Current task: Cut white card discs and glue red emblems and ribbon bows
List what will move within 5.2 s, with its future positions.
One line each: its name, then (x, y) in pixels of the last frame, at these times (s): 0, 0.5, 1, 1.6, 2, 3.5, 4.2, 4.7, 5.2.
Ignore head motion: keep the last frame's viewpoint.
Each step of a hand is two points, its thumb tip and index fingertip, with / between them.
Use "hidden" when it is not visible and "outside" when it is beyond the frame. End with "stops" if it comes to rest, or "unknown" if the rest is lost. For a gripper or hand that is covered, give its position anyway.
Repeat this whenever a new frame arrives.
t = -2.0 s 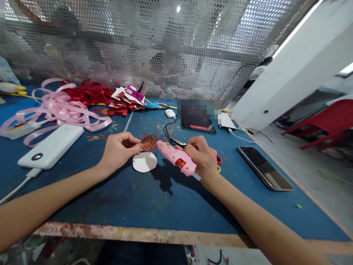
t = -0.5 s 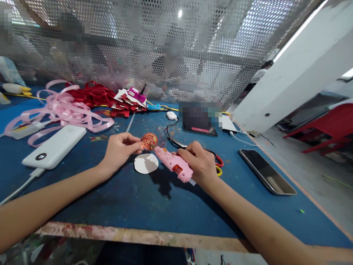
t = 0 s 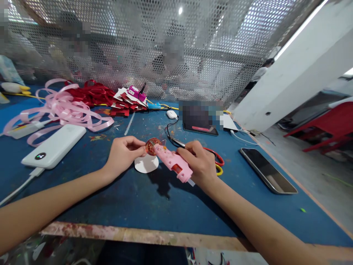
pink hot glue gun: (174, 163) (174, 164) (173, 165) (179, 150) (173, 147) stops
round red patterned emblem with white back: (153, 146) (153, 145) (153, 143) (145, 134) (158, 149) (162, 154) (158, 155) (162, 160) (162, 165)
white card disc with red reverse: (146, 163) (146, 163) (146, 163) (146, 163) (146, 163) (156, 158) (158, 157) (161, 161) (162, 164)
left hand: (148, 149)/(146, 146) (147, 148)/(145, 146) (146, 145)/(144, 144) (139, 136)/(136, 134) (150, 148)/(146, 147) (150, 154)/(156, 150) (149, 153)/(156, 150) (151, 155)/(160, 154) (159, 165)/(159, 161)
right hand: (177, 151)/(178, 153) (177, 151)/(184, 161) (175, 152)/(184, 161) (187, 147)/(187, 148) (176, 152)/(170, 150) (175, 168)/(169, 168) (176, 157)/(170, 155) (167, 162)/(168, 155) (163, 167)/(164, 165)

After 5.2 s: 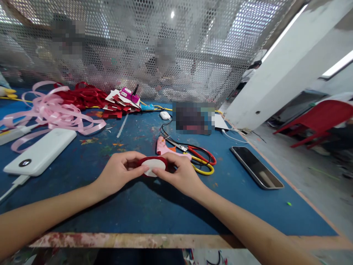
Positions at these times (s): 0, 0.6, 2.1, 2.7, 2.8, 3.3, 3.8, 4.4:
round red patterned emblem with white back: (153, 166) (153, 166) (157, 153) (158, 154) (157, 154) (150, 160) (149, 159) (151, 163)
white card disc with red reverse: (153, 165) (153, 165) (157, 153) (157, 154) (157, 154) (149, 160) (149, 159) (150, 162)
left hand: (150, 166)/(151, 162) (152, 166)/(153, 161) (145, 155)/(144, 155) (148, 160)/(146, 159) (147, 159)/(146, 157) (145, 157)/(141, 149) (145, 157)/(140, 154) (145, 159)/(142, 156)
right hand: (154, 168)/(156, 165) (154, 168)/(155, 167) (163, 153)/(167, 153) (160, 162)/(161, 168) (161, 160)/(162, 165) (159, 164)/(162, 173) (159, 162)/(162, 172) (160, 163)/(158, 166)

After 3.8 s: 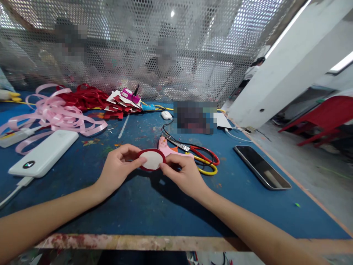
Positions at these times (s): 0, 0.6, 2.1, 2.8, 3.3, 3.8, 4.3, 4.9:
round red patterned emblem with white back: (151, 160) (153, 164) (156, 162) (153, 170) (154, 173) stops
white card disc with red reverse: (151, 160) (152, 163) (155, 162) (153, 169) stops
left hand: (147, 158)/(142, 154) (146, 160)/(144, 157) (146, 164)/(141, 157) (146, 167)/(142, 163) (148, 173)/(143, 170) (148, 173)/(143, 172) (149, 169)/(145, 167) (149, 169)/(145, 167)
right hand: (161, 163)/(164, 173) (161, 164)/(160, 167) (160, 165)/(162, 161) (157, 173)/(159, 169) (155, 176)/(151, 168) (156, 177)/(151, 170) (156, 171)/(155, 161) (158, 173)/(158, 167)

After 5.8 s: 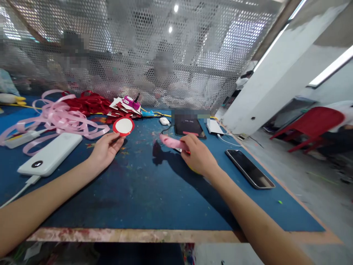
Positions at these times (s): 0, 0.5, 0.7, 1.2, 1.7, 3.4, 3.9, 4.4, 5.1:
pink hot glue gun: (173, 143) (157, 128) (156, 128) (161, 130) (161, 130) (161, 130) (161, 130) (161, 130) (158, 131)
round red patterned emblem with white back: (124, 126) (129, 128) (133, 132) (142, 140) (140, 140) (144, 154) stops
white card disc with red reverse: (124, 127) (129, 129) (133, 132) (142, 141) (140, 140) (144, 155) stops
left hand: (119, 135)/(117, 133) (123, 136)/(119, 136) (126, 139)/(123, 138) (136, 144)/(132, 144) (135, 144)/(131, 142) (109, 137)/(99, 151) (155, 173)/(159, 172) (147, 157)/(142, 172) (151, 159)/(147, 174)
right hand: (185, 150)/(179, 144) (157, 136)/(157, 136) (156, 136)/(156, 134) (163, 141)/(164, 138) (153, 188)/(150, 186) (154, 200)/(154, 199) (149, 196)/(146, 194) (168, 156)/(166, 151) (166, 142)/(169, 138)

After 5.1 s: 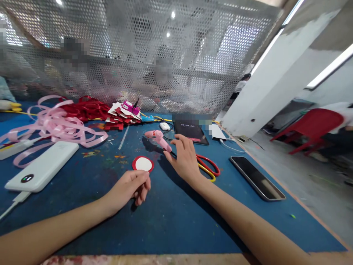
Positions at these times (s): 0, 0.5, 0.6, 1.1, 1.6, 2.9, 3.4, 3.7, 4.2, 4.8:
pink hot glue gun: (158, 139) (149, 152) (149, 152) (149, 152) (149, 152) (161, 136) stops
left hand: (151, 172)/(147, 188) (156, 196)/(143, 211) (157, 200)/(143, 215) (154, 204)/(140, 214) (156, 195)/(146, 205) (146, 180)/(148, 172) (144, 172)/(146, 169) (145, 179)/(143, 173) (144, 175)/(138, 176) (140, 167)/(142, 170)
right hand: (167, 150)/(170, 145) (141, 216)/(144, 213) (143, 220)/(144, 216) (149, 212)/(149, 219) (153, 200)/(152, 213) (169, 141)/(170, 138) (149, 188)/(145, 187) (152, 189)/(144, 188) (153, 187)/(142, 193) (155, 183)/(149, 185)

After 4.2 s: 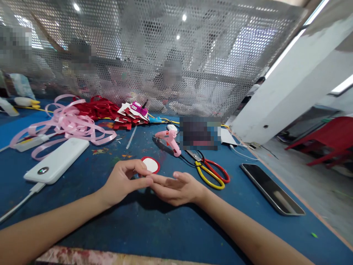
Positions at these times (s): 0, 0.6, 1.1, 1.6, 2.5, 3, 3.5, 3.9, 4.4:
left hand: (152, 177)/(146, 178) (148, 168)/(149, 172) (148, 173)/(151, 174) (150, 171)/(149, 177) (150, 171)/(148, 176) (149, 163)/(147, 169) (149, 166)/(148, 172) (149, 165)/(148, 171) (150, 169)/(149, 166)
right hand: (160, 190)/(148, 194) (162, 185)/(155, 187) (162, 188)/(156, 189) (161, 189)/(155, 189) (161, 188)/(156, 188) (161, 182)/(154, 182) (161, 185)/(156, 185) (160, 185)/(156, 186) (158, 186)/(156, 187)

